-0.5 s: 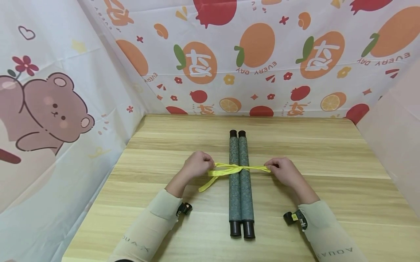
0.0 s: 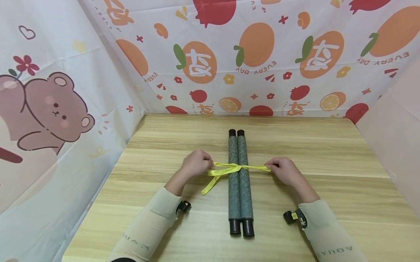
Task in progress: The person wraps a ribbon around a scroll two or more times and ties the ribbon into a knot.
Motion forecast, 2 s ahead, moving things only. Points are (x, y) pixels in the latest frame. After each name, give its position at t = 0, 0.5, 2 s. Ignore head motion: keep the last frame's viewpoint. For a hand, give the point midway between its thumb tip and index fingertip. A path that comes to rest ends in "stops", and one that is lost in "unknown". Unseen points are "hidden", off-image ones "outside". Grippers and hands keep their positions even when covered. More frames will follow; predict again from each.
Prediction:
left hand: (200, 166) (202, 163) (210, 189)

